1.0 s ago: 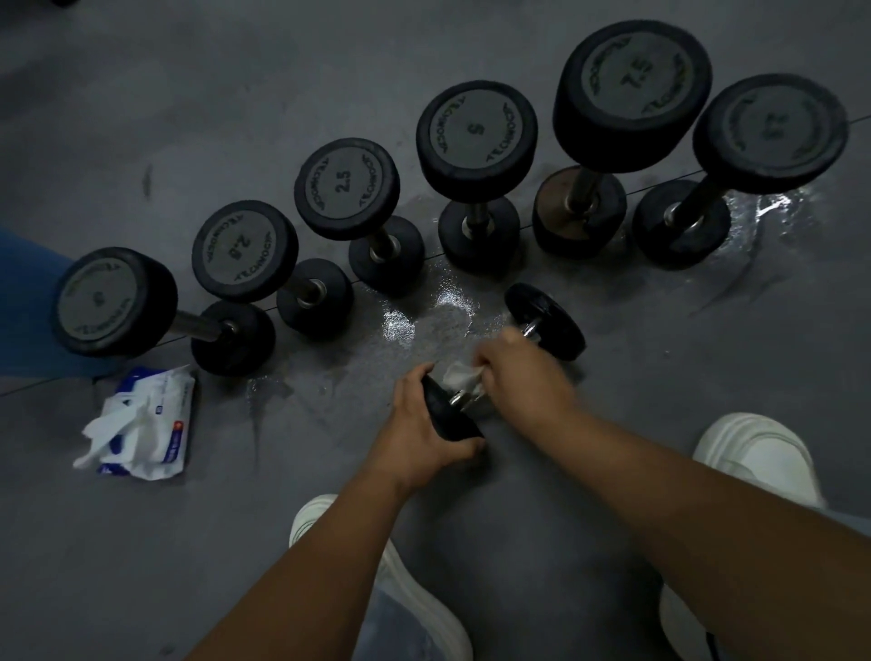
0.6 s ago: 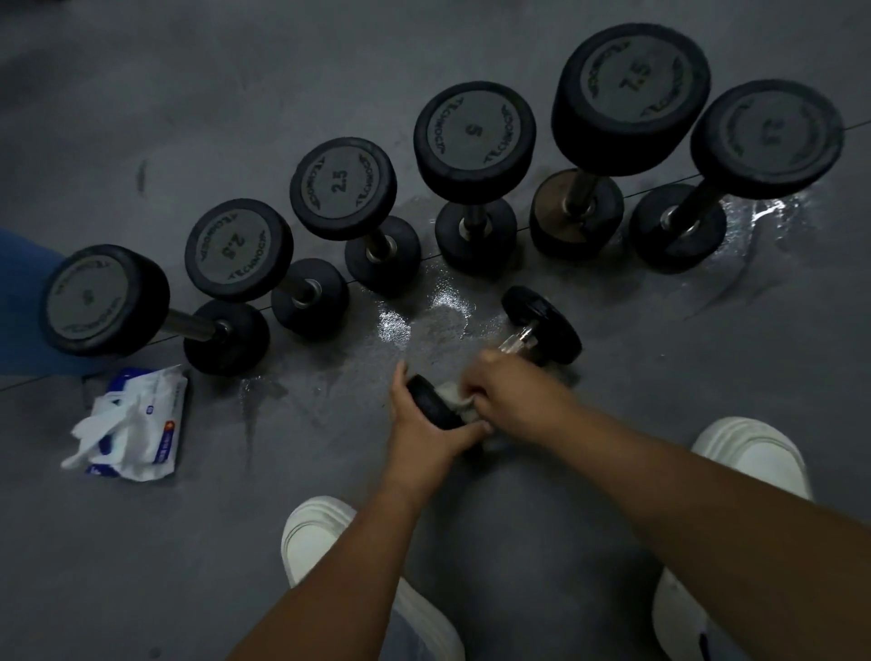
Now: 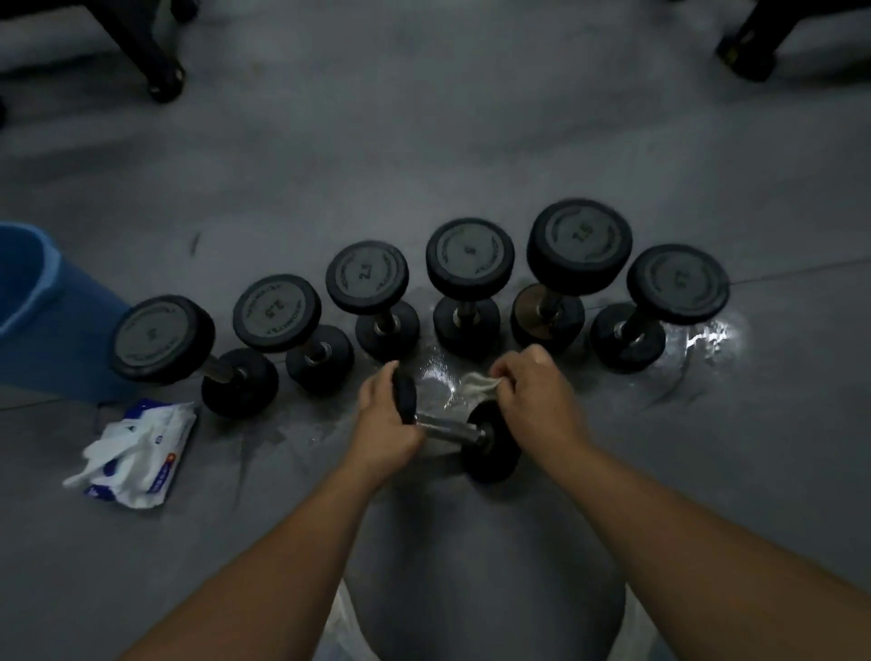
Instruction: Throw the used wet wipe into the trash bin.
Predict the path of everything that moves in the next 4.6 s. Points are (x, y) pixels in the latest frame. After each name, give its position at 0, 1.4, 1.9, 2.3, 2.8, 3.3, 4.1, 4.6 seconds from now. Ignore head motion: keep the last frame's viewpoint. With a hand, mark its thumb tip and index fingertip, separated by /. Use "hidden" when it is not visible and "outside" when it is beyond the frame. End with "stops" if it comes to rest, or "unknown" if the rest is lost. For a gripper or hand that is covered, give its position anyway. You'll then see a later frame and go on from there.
small black dumbbell: (452, 429) (617, 367) (742, 351) (719, 351) (709, 343) (709, 343) hidden hidden
crumpled white wet wipe: (478, 386) outside outside outside outside outside outside outside
left hand: (423, 431)/(397, 364) (740, 406)/(745, 284) outside (846, 355)/(862, 278) outside outside outside outside
right hand: (501, 379)/(492, 376) outside outside outside outside outside outside outside

